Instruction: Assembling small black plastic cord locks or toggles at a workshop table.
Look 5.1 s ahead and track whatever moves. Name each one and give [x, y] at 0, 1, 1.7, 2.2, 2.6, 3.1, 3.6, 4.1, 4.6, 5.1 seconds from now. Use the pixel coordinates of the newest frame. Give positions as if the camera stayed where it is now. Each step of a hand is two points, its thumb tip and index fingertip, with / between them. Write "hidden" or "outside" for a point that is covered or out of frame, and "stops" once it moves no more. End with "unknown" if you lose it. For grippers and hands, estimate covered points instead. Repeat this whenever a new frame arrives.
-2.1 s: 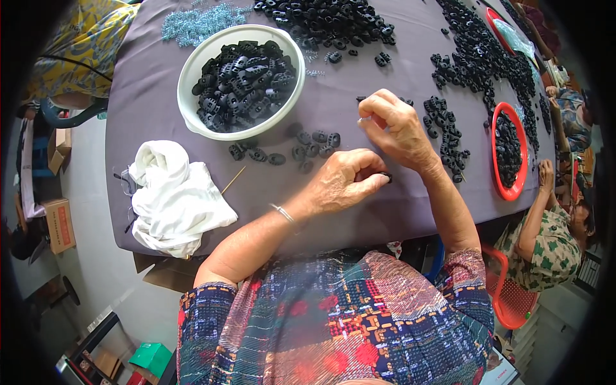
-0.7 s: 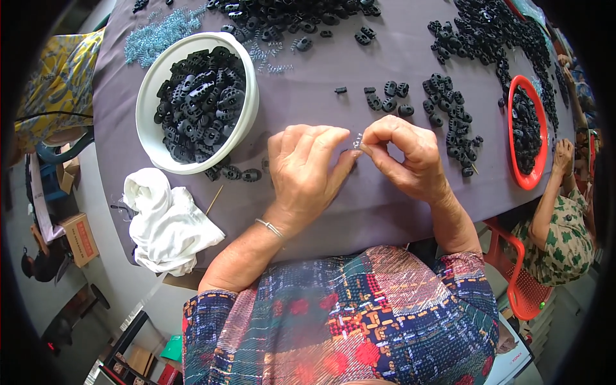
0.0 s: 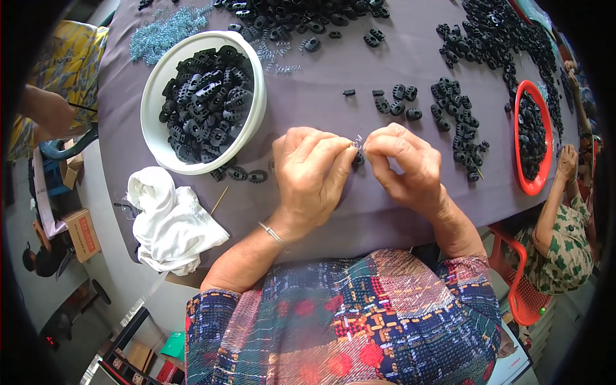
black oval cord lock housing: [358, 160] [351, 156] [360, 164] [364, 165] [361, 163] [358, 162] [370, 170] [368, 171] [364, 166] [363, 162]
small metal coil spring: [360, 145] [383, 169] [372, 165] [373, 163] [371, 161] hidden hidden hidden hidden hidden
small metal coil spring: [357, 141] [342, 136] stops
small black cord lock plunger: [378, 92] [378, 92] [378, 92] [378, 92] [378, 92] [378, 92] [378, 92] [388, 108] [399, 127] [380, 149]
left hand: [352, 154]/[346, 146] [346, 166]/[348, 147] [355, 172]/[358, 159] [358, 170]/[364, 160] [353, 166]/[363, 160] [353, 166]/[361, 159] [363, 174]/[369, 169] [362, 174]/[367, 170] [357, 170]/[363, 164] [354, 167]/[362, 157]
right hand: [375, 150]/[373, 146] [394, 165]/[396, 161] [380, 166]/[382, 160] [378, 166]/[383, 156] [379, 164]/[377, 153] [377, 164]/[375, 153] [384, 108]/[387, 83] [393, 115]/[391, 101] [398, 127]/[393, 116] [385, 152]/[381, 140]

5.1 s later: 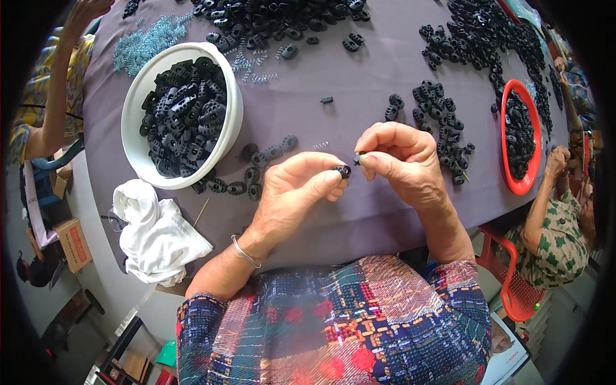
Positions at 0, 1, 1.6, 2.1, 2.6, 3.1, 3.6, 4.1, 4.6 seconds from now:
small black cord lock plunger: [358, 159] [350, 167] [348, 168] [349, 173] [347, 171] [348, 171] [343, 169] [346, 168] [344, 156]
left hand: [333, 177]/[341, 166] [335, 180]/[339, 166] [336, 179]/[339, 167] [338, 183]/[339, 173] [334, 181]/[335, 170] [334, 182]/[336, 171] [333, 181]/[331, 171] [333, 178]/[338, 169] [324, 168]/[334, 160]
right hand: [364, 161]/[360, 149] [356, 168]/[355, 162] [357, 170]/[355, 166] [356, 174]/[352, 170] [353, 173]/[350, 170] [355, 173]/[352, 169] [352, 173]/[350, 166] [353, 166]/[354, 159] [349, 179]/[348, 150]

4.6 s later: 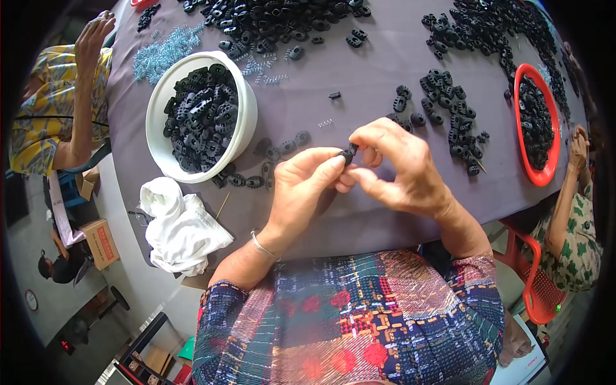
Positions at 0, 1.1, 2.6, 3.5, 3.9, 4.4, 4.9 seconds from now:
black oval cord lock housing: [346, 156] [348, 160] [346, 164] [352, 160] [347, 169] [347, 167] [352, 165]
left hand: [336, 161]/[346, 154] [344, 165]/[349, 158] [348, 170]/[347, 161] [338, 158]/[351, 156] stops
right hand: [360, 171]/[357, 142] [363, 156]/[360, 151] [362, 157]/[361, 158] [358, 175]/[359, 144] [352, 179]/[349, 150] [347, 177]/[351, 145] [353, 175]/[362, 148]

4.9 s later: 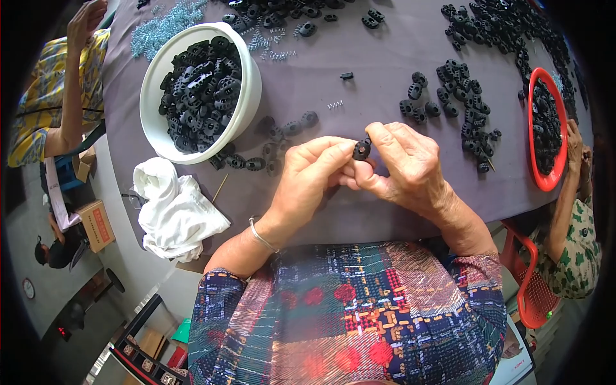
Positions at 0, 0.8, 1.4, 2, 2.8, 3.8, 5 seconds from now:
black oval cord lock housing: [361, 150] [364, 149] [366, 148] [371, 131] hidden hidden hidden
black oval cord lock housing: [309, 118] [309, 118] [309, 118] [309, 118] [309, 118] [309, 118] [363, 144]
left hand: [346, 145]/[360, 148] [344, 146]/[363, 147] [354, 148]/[365, 147] [368, 154]/[372, 141] [384, 171]/[386, 161] [380, 177]/[378, 167] [363, 157]/[354, 141]
right hand: [361, 161]/[373, 133] [366, 156]/[372, 136] [361, 159]/[371, 139] [377, 125]/[372, 121] [274, 60]/[259, 47] [373, 118]/[372, 111] [381, 144]/[376, 132]

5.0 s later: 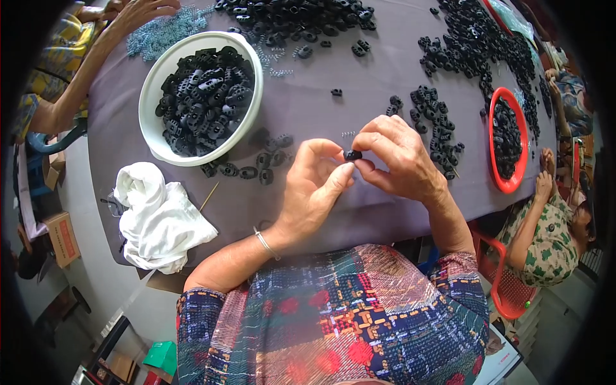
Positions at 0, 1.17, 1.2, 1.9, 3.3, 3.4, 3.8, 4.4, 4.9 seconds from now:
black oval cord lock housing: [352, 155] [342, 150] [342, 151] [347, 157] [356, 168] [355, 167] [356, 164] [349, 155] [348, 153]
small metal coil spring: [348, 134] [368, 141] [367, 145] [362, 157] hidden hidden hidden hidden hidden
small black cord lock plunger: [336, 92] [336, 92] [336, 92] [336, 92] [336, 92] [336, 92] [338, 92] [360, 122] [363, 149]
left hand: [349, 168]/[340, 155] [337, 155]/[338, 148] [337, 156]/[338, 149] [343, 163]/[342, 155] [347, 165]/[357, 162] [347, 166]/[355, 164] [351, 165]/[357, 164] [343, 160]/[349, 155] [341, 159]/[346, 152]
right hand: [363, 158]/[361, 146] [373, 145]/[377, 141] [372, 147]/[376, 144] [371, 156]/[374, 155] [363, 174]/[361, 158] [367, 163]/[362, 148] [345, 93]/[346, 85] [364, 126]/[365, 118] [369, 153]/[368, 144]

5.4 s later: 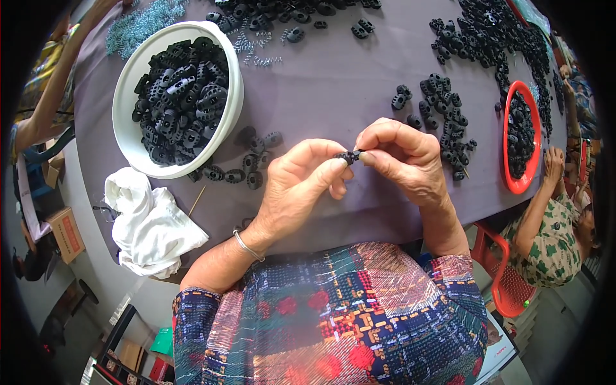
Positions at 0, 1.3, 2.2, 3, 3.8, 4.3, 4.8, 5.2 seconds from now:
left hand: [338, 162]/[344, 152] [339, 167]/[341, 156] [337, 172]/[340, 160] [335, 175]/[337, 160] [337, 163]/[339, 152] [337, 160]/[340, 151] [330, 159]/[337, 149] [330, 159]/[338, 148]
right hand: [366, 156]/[362, 147] [361, 160]/[358, 154] [359, 165]/[358, 161] [360, 167]/[361, 163] [358, 156]/[358, 153] [356, 155]/[355, 150] [364, 154]/[361, 145] [363, 157]/[359, 147]

